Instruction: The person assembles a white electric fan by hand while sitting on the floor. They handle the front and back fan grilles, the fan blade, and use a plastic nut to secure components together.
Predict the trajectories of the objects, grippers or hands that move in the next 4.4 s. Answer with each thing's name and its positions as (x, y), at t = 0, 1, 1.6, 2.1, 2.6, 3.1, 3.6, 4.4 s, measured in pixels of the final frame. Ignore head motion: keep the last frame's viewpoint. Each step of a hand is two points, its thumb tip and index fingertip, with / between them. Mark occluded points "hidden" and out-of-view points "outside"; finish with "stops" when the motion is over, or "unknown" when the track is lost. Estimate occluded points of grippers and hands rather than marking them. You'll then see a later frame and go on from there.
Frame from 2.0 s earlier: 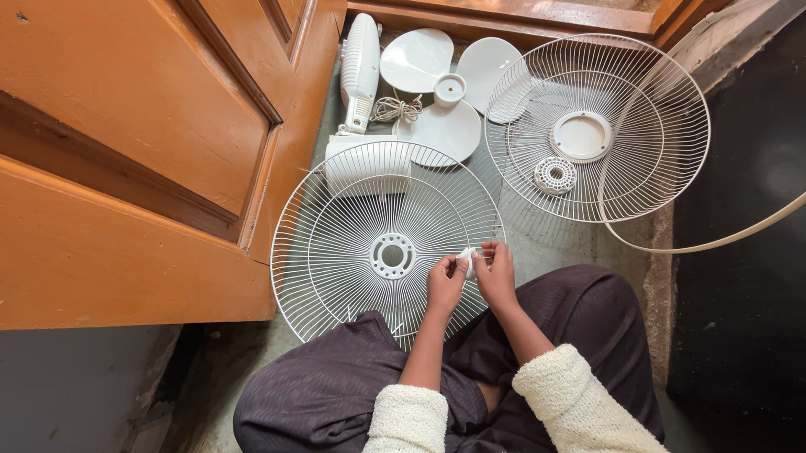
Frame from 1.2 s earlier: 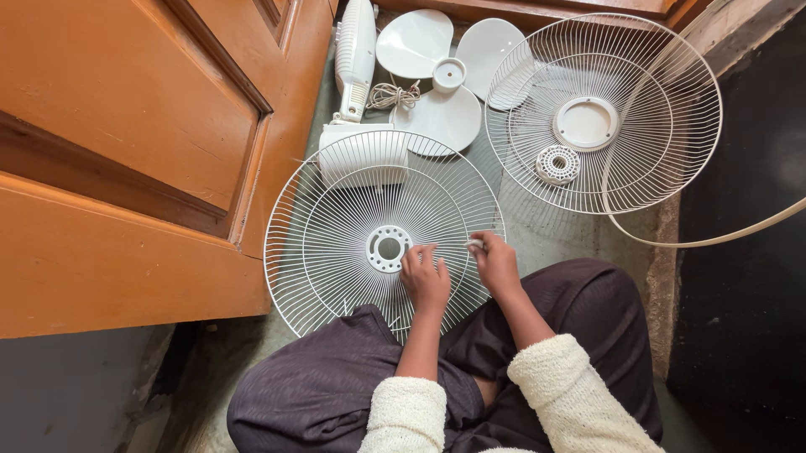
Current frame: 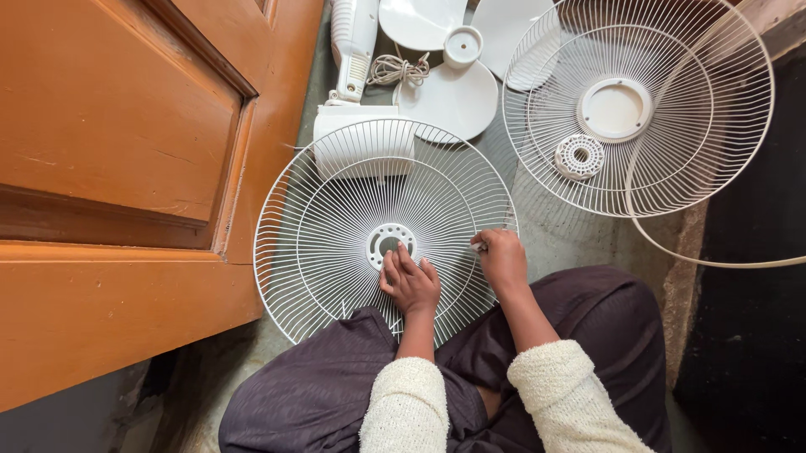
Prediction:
small white cloth wad: (479, 245) (455, 247) (449, 248) stops
left hand: (423, 261)/(400, 244) (426, 261)/(403, 244) (429, 263)/(402, 244) (432, 299)/(433, 266) (441, 307)/(442, 279) (490, 337)/(481, 315) (470, 311)/(459, 285) (520, 398)/(514, 343)
right hand: (480, 250)/(475, 242) (461, 250)/(453, 243) (455, 251)/(448, 245) stops

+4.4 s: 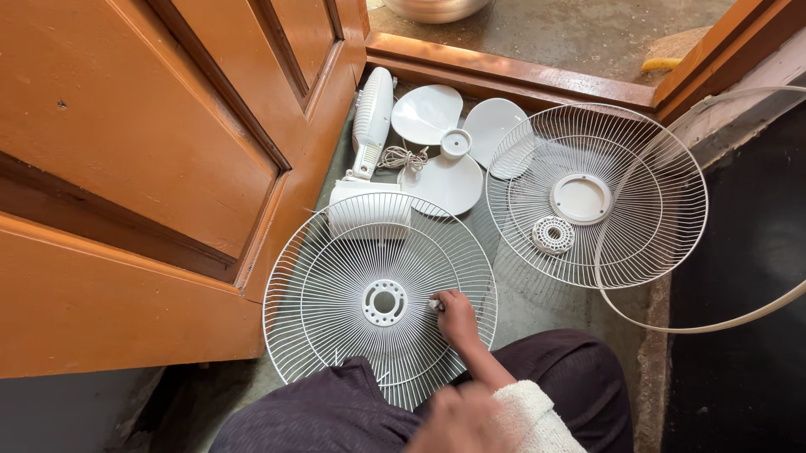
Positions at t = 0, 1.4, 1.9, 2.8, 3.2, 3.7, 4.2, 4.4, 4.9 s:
small white cloth wad: (435, 303) (421, 308) (413, 311) (465, 293) (451, 292) (438, 294) (418, 303) (420, 301) (453, 295)
left hand: (493, 430)/(488, 376) (441, 375)/(420, 335) (435, 359)/(430, 326) (435, 346)/(429, 307) (435, 348)/(427, 307) (432, 346)/(424, 311) (431, 349)/(421, 325) (430, 349)/(422, 323) (431, 346)/(425, 311)
right hand: (442, 308)/(433, 298) (425, 313)/(421, 300) (417, 317)/(412, 303) (460, 294)/(466, 287) (447, 295)/(453, 290) (437, 298)/(439, 290) (425, 307)/(418, 296) (426, 307)/(421, 295) (452, 298)/(457, 292)

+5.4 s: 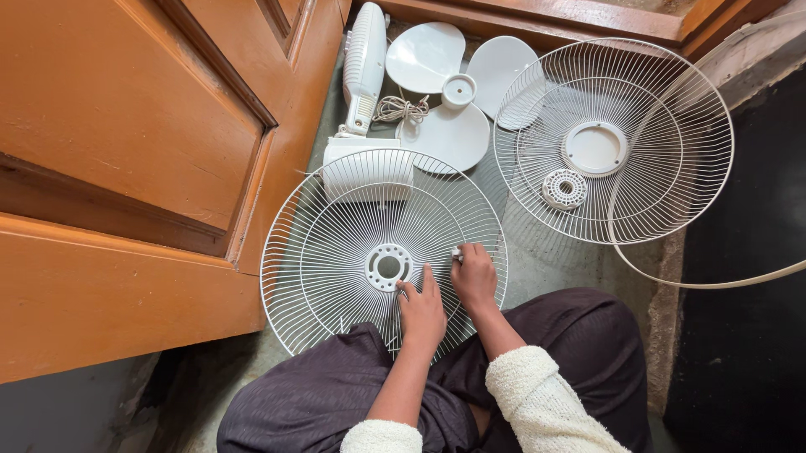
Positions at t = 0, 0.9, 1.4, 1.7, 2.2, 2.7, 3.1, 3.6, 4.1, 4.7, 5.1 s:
small white cloth wad: (457, 253) (443, 255) (433, 258) (429, 259) (442, 258) (460, 250) (444, 256) (432, 262) (433, 261) (492, 235) (520, 213)
left hand: (437, 311)/(428, 276) (433, 308)/(424, 271) (432, 306)/(423, 269) (432, 307)/(422, 268) (432, 311)/(423, 274) (437, 313)/(425, 276) (435, 313)/(424, 280) (433, 312)/(423, 274) (433, 313)/(423, 275) (439, 310)/(423, 277) (356, 274)/(302, 265)
right hand: (456, 257)/(461, 250) (439, 257)/(443, 251) (431, 261)/(432, 250) (429, 264)/(427, 251) (436, 259)/(444, 252) (460, 255)/(462, 244) (443, 260)/(446, 250) (433, 266)/(433, 254) (433, 265)/(433, 252) (495, 240)/(492, 229) (525, 213)/(519, 210)

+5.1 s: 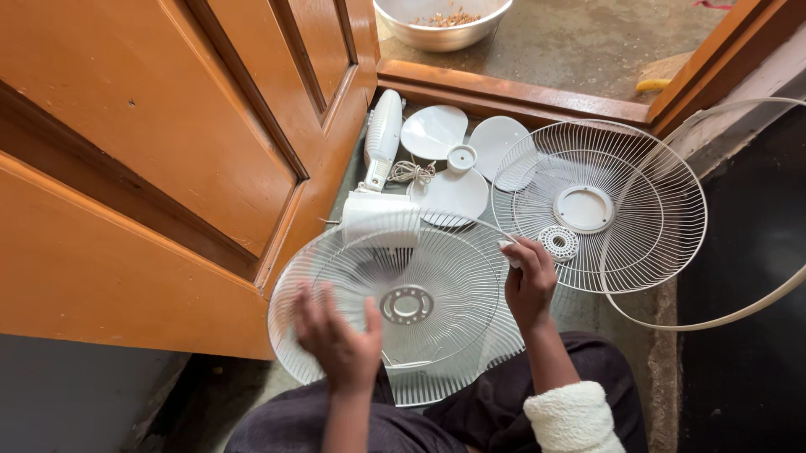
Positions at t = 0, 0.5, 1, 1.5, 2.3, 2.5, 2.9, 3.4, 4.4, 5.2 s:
white wire fan grille with perforated hub: (405, 305) (417, 317) (429, 318) (448, 322) (441, 322) (448, 328) (451, 322) (448, 301) stops
small white cloth wad: (509, 250) (500, 246) (490, 275) (521, 281) (535, 293) (533, 300) (527, 287) (506, 253) (495, 237) (492, 238)
left hand: (368, 298)/(325, 284) (334, 292)/(316, 280) (354, 294)/(333, 288) (387, 290)/(365, 280) (377, 281)/(351, 262) (383, 279)/(358, 268) (369, 286)/(353, 274) (380, 277)/(346, 251) (471, 330)/(457, 298) (470, 329)/(454, 301)
right hand: (513, 251)/(508, 247) (501, 246)/(493, 241) (491, 278)/(488, 269) (517, 280)/(521, 271) (525, 288)/(534, 282) (523, 296)/(532, 289) (522, 288)/(526, 275) (502, 255)/(503, 245) (492, 241)/(496, 231) (489, 241)/(493, 233)

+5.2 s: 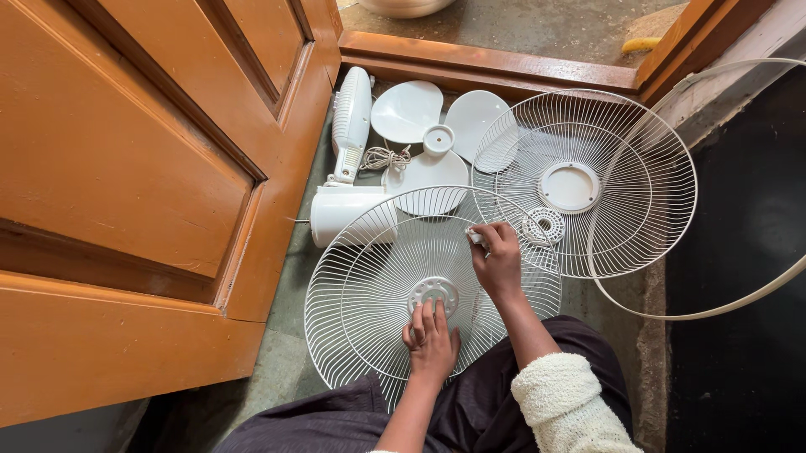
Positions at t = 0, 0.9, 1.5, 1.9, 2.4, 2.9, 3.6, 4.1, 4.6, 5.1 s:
small white cloth wad: (474, 235) (462, 255) (451, 270) (447, 278) (476, 236) (466, 235) (458, 249) (455, 257) (448, 273) (448, 276)
right hand: (470, 239)/(475, 229) (457, 257)/(461, 249) (447, 274)/(449, 267) (448, 282)/(447, 272) (473, 240)/(475, 229) (466, 239)/(467, 227) (457, 250)/(458, 244) (454, 260)/(454, 252) (448, 275)/(447, 269) (447, 279)/(447, 270)

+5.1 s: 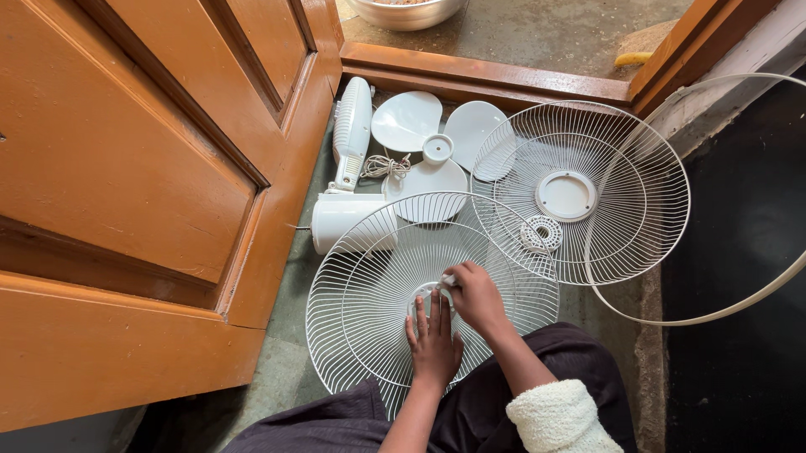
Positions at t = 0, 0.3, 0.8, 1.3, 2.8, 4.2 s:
small white cloth wad: (448, 279) (469, 247) (457, 237) (453, 256) (461, 225) (448, 254)
right hand: (448, 283)/(448, 274) (466, 250)/(467, 239) (465, 249)/(457, 231) (463, 267)/(452, 252) (468, 237)/(462, 220) (456, 262)/(448, 253)

